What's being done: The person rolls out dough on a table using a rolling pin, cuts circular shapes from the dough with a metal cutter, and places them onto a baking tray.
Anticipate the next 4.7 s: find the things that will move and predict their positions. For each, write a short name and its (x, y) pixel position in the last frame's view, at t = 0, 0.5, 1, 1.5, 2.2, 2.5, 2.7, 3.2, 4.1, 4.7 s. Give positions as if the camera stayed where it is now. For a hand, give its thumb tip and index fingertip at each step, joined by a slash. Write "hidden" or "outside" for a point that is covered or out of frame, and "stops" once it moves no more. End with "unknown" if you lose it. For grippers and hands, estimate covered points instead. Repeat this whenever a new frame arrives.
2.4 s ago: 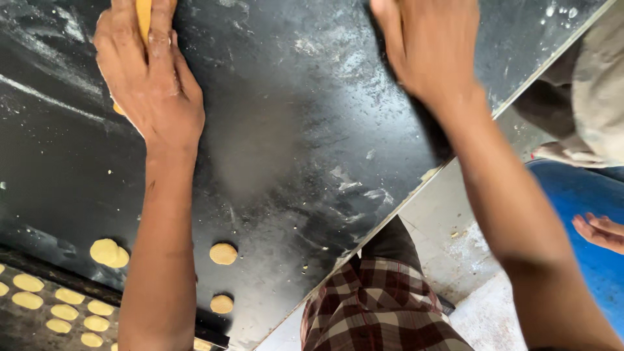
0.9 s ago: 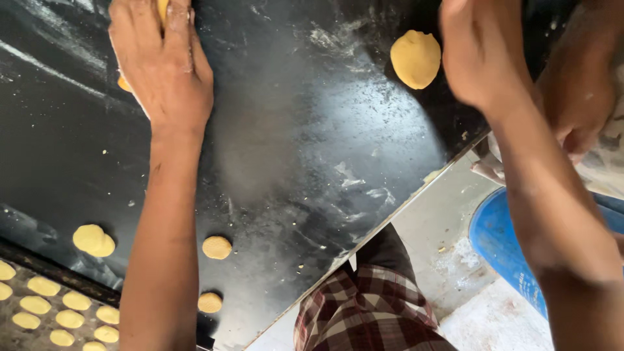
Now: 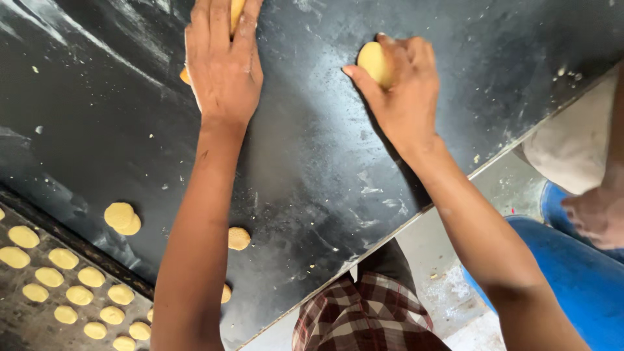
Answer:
wooden rolling pin: (234, 12) outside outside outside outside (248, 4) outside outside (324, 22) (257, 88)
large piece of yellow dough: (378, 64) (373, 65) (368, 66) (357, 64) (370, 78) (373, 61) (367, 52) (368, 45) (354, 41) (366, 130)
left hand: (244, 34)/outside (250, 36)/outside (249, 27)/outside (243, 34)/outside (244, 60)/(234, 13) (264, 50)/(224, 20) (265, 48)/(222, 15) (269, 47)/(216, 21) (300, 53)/(250, 27) (281, 121)/(247, 127)
right hand: (345, 79)/(384, 35) (298, 57)/outside (342, 61)/(389, 15) (331, 88)/(364, 40) (352, 154)/(378, 64) (356, 151)/(359, 57) (356, 155)/(355, 63) (361, 134)/(357, 56) outside (362, 139)/(352, 60)

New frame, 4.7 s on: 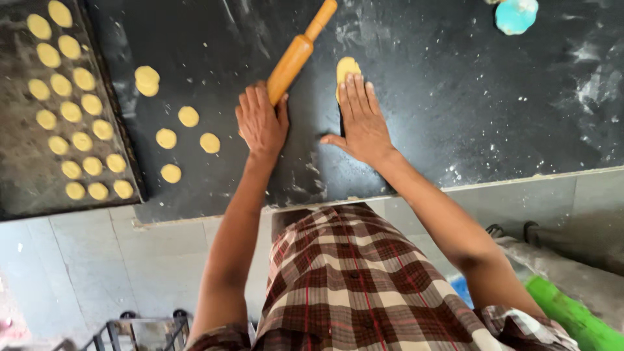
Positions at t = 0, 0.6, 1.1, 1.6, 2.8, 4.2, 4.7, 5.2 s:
wooden rolling pin: (289, 68) (348, 105) (318, 124) (301, 85) (279, 22) (336, 36) stops
large piece of yellow dough: (348, 82) (375, 99) stops
turquoise scalloped mold: (516, 15) (516, 15) (516, 15) (516, 15) (516, 15) (371, 105) (361, 62) (364, 109)
left hand: (285, 99)/(265, 85) (337, 118)/(321, 100) (318, 138)/(296, 111) (294, 81)/(269, 60) (282, 45)/(259, 14) (293, 92)/(264, 65) (291, 88)/(264, 59) (288, 85)/(260, 58)
right hand: (324, 140)/(346, 89) (396, 61)/(393, 76) (367, 98)/(372, 103) (346, 37)/(356, 50) outside (372, 99)/(370, 95) (370, 65)/(367, 57) (367, 101)/(364, 95)

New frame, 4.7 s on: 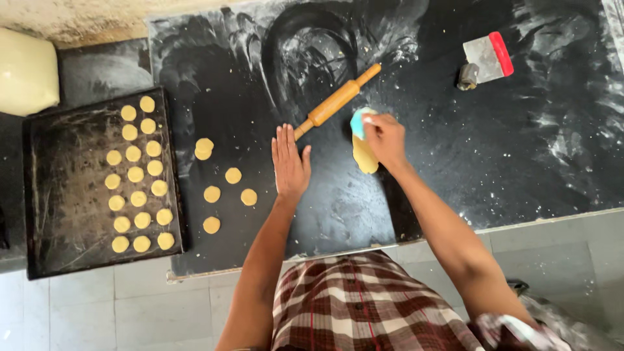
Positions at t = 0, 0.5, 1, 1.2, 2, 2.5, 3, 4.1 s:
turquoise scalloped mold: (363, 123) (368, 154) (443, 133) (491, 138) stops
cylindrical metal cutter: (468, 76) (468, 76) (468, 76) (468, 76) (401, 123) (378, 170) (379, 174) (367, 166)
left hand: (310, 146)/(290, 126) (307, 144)/(286, 125) (303, 142)/(282, 125) (307, 145)/(290, 124) (366, 164)/(360, 149) (382, 182)/(376, 159) (372, 199)/(357, 166) (340, 179)/(336, 170)
right hand: (369, 126)/(366, 121) (369, 153)/(367, 148) (437, 139)/(440, 128) (446, 89)/(468, 60) (395, 131)/(397, 108) (400, 167)/(396, 164) (387, 179)/(383, 172) (380, 157)/(382, 163)

